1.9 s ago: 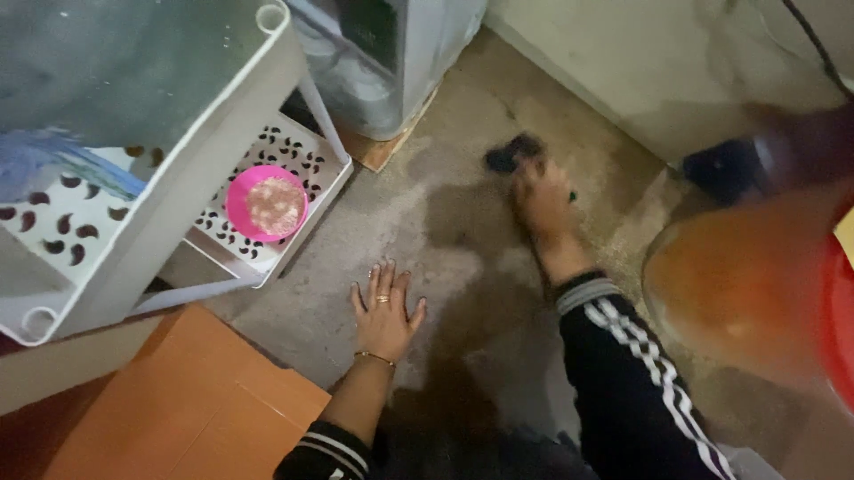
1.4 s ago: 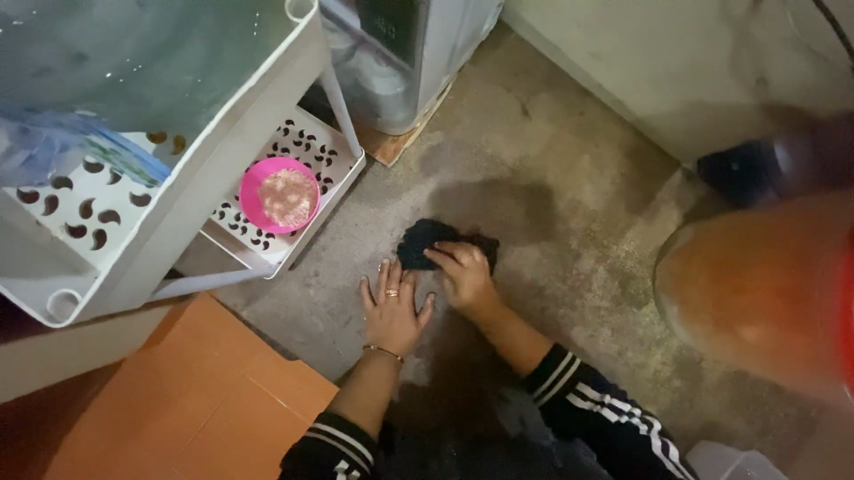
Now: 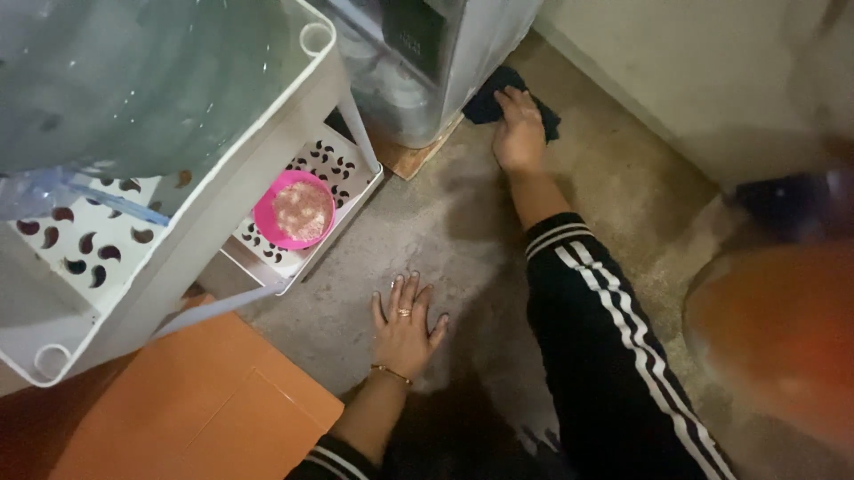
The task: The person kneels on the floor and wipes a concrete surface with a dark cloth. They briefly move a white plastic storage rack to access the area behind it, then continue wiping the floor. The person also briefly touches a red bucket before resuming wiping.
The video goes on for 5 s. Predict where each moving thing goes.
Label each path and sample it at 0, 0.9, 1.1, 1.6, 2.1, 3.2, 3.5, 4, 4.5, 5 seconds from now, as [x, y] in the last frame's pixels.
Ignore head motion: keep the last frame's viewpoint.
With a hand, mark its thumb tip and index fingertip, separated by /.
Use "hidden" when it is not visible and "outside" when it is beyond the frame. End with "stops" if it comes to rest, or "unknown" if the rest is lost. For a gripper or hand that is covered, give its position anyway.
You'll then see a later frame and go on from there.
dark cleaning cloth: [508, 105] [535, 68] [595, 108] [650, 154] [540, 217] [689, 201] [628, 258] [651, 224] [556, 342] [592, 170]
right hand: [506, 112]/[495, 92] [536, 86]/[527, 61] [589, 132]/[589, 97] [635, 156]/[646, 131] [551, 234]/[537, 205] [683, 210]/[691, 184] [620, 278]/[628, 254] [643, 243]/[650, 216] [552, 368]/[539, 343] [590, 180]/[584, 155]

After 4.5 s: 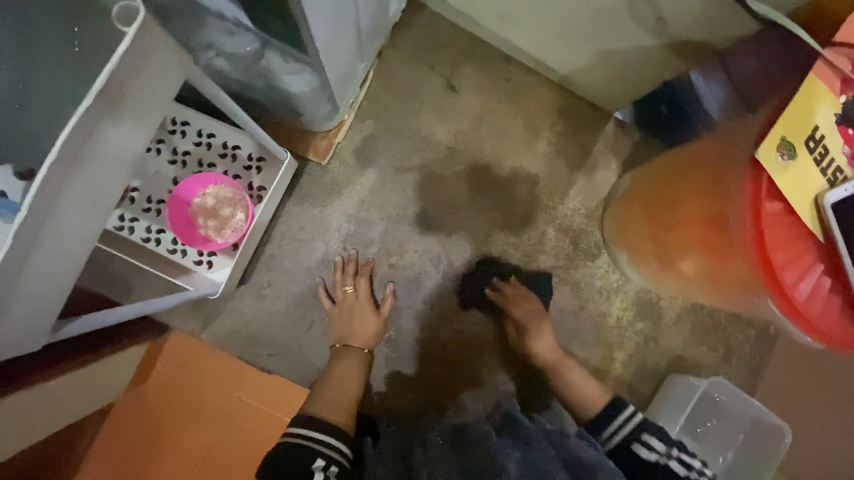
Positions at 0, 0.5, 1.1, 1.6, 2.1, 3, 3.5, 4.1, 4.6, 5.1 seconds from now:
dark cleaning cloth: [503, 288] [500, 122] [478, 254] [470, 163] [449, 210] [426, 214] [414, 223] [370, 177] [467, 278] [541, 156]
right hand: [504, 312]/[488, 293] [501, 132]/[489, 109] [492, 265]/[470, 250] [472, 188]/[455, 164] [455, 218]/[433, 202] [431, 222]/[409, 206] [414, 241]/[399, 226] [368, 189]/[347, 171] [480, 302]/[455, 282] [537, 175]/[533, 151]

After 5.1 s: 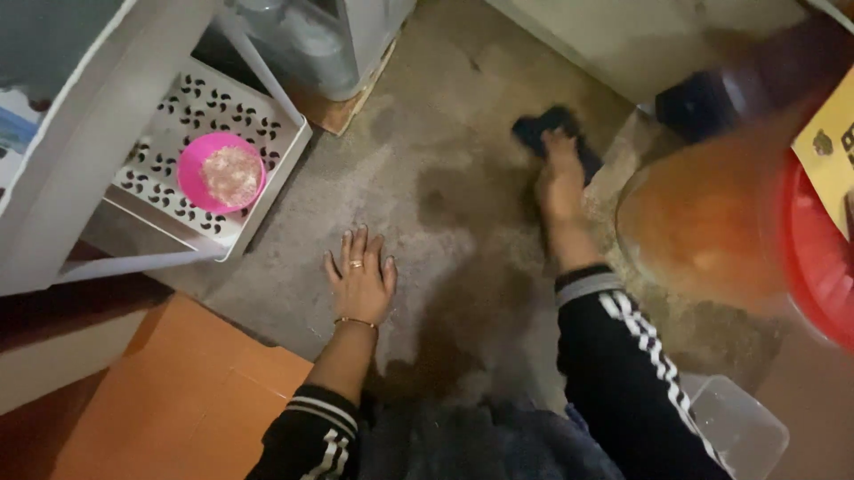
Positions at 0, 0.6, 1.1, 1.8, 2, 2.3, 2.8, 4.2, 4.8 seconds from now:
dark cleaning cloth: [555, 139] [532, 174] [474, 273] [482, 236] [439, 344] [463, 274] [477, 249] [441, 217] [405, 362]
left hand: [391, 260]/[379, 241] [392, 261]/[380, 242] [389, 257]/[378, 238] [387, 257]/[379, 237] [386, 257]/[379, 236] [387, 259]/[379, 237] [390, 260]/[381, 238] [330, 306]/[336, 301] [325, 299]/[336, 285]
right hand: [550, 157]/[548, 133] [542, 195]/[531, 171] [465, 299]/[454, 276] [483, 255]/[475, 227] [437, 370]/[425, 345] [477, 299]/[466, 272] [477, 274]/[470, 244] [453, 241]/[444, 208] [408, 388]/[389, 367]

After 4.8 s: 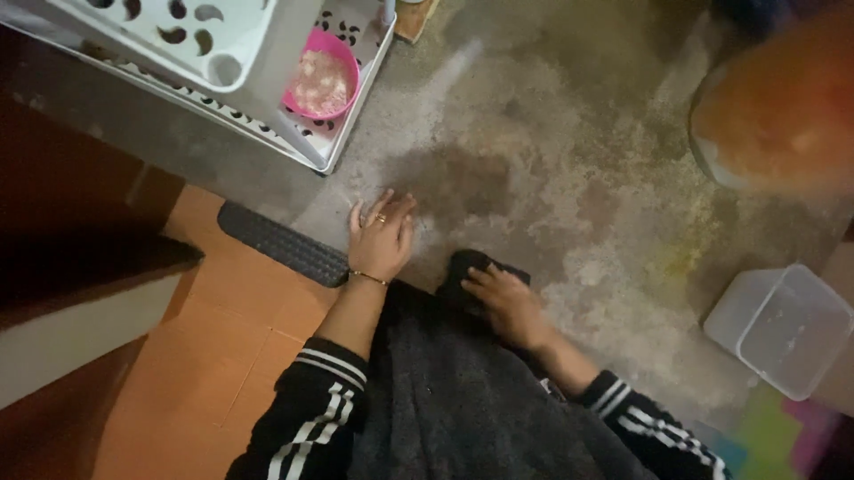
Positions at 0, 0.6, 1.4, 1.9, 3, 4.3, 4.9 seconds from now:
dark cleaning cloth: [480, 280] [468, 112] [499, 301] [399, 155] [503, 79] [442, 268] [596, 159]
left hand: [407, 216]/[412, 205] [407, 218]/[407, 200] [409, 233]/[395, 192] [409, 231]/[391, 195] [405, 221]/[405, 203] [401, 218]/[397, 201] [398, 221]/[395, 201]
right hand: [486, 304]/[464, 286] [474, 139]/[458, 110] [505, 323]/[474, 313] [415, 173]/[387, 150] [512, 105]/[504, 70] [439, 293]/[420, 271] [603, 184]/[601, 155]

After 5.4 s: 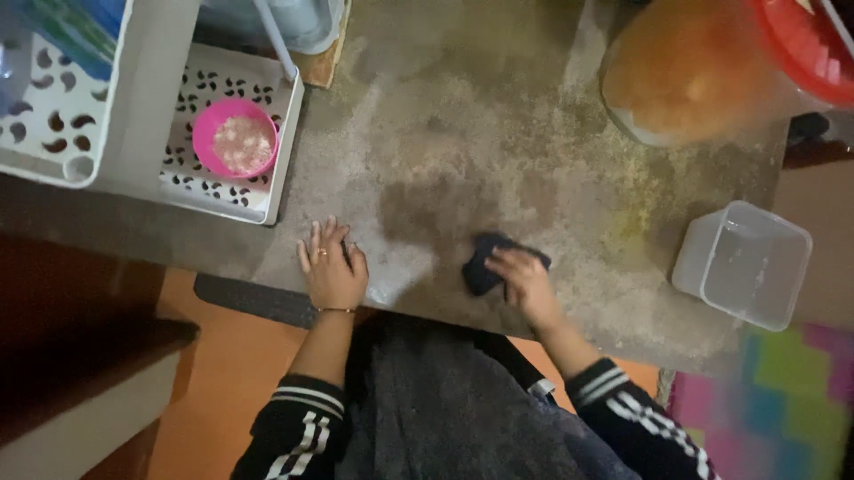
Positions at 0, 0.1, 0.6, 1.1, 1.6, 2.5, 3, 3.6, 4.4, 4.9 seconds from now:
dark cleaning cloth: [500, 263] [505, 219] [500, 205] [514, 124] [500, 225] [511, 175] [556, 19] [541, 113] [489, 1] [537, 105]
right hand: [518, 284]/[487, 260] [524, 225]/[503, 219] [506, 227]/[494, 213] [531, 136]/[514, 120] [505, 247]/[481, 233] [524, 204]/[498, 181] [575, 38]/[556, 16] [548, 127]/[531, 114] [487, 28]/outside [541, 112]/[529, 106]

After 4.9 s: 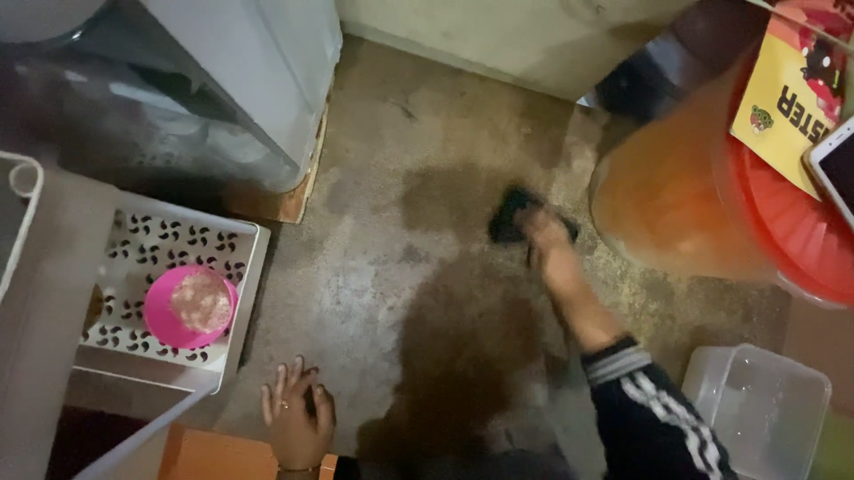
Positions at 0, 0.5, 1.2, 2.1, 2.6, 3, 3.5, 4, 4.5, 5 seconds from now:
dark cleaning cloth: [528, 220] [498, 271] [485, 122] [477, 91] [432, 212] [444, 78] [408, 204] [418, 90] [379, 135] [358, 146]
right hand: [532, 231]/[521, 217] [500, 283]/[481, 274] [484, 139]/[471, 115] [486, 107]/[464, 80] [441, 232]/[422, 211] [454, 90]/[429, 66] [418, 221]/[396, 205] [416, 110]/[404, 93] [387, 147]/[364, 139] [355, 173]/[339, 161]

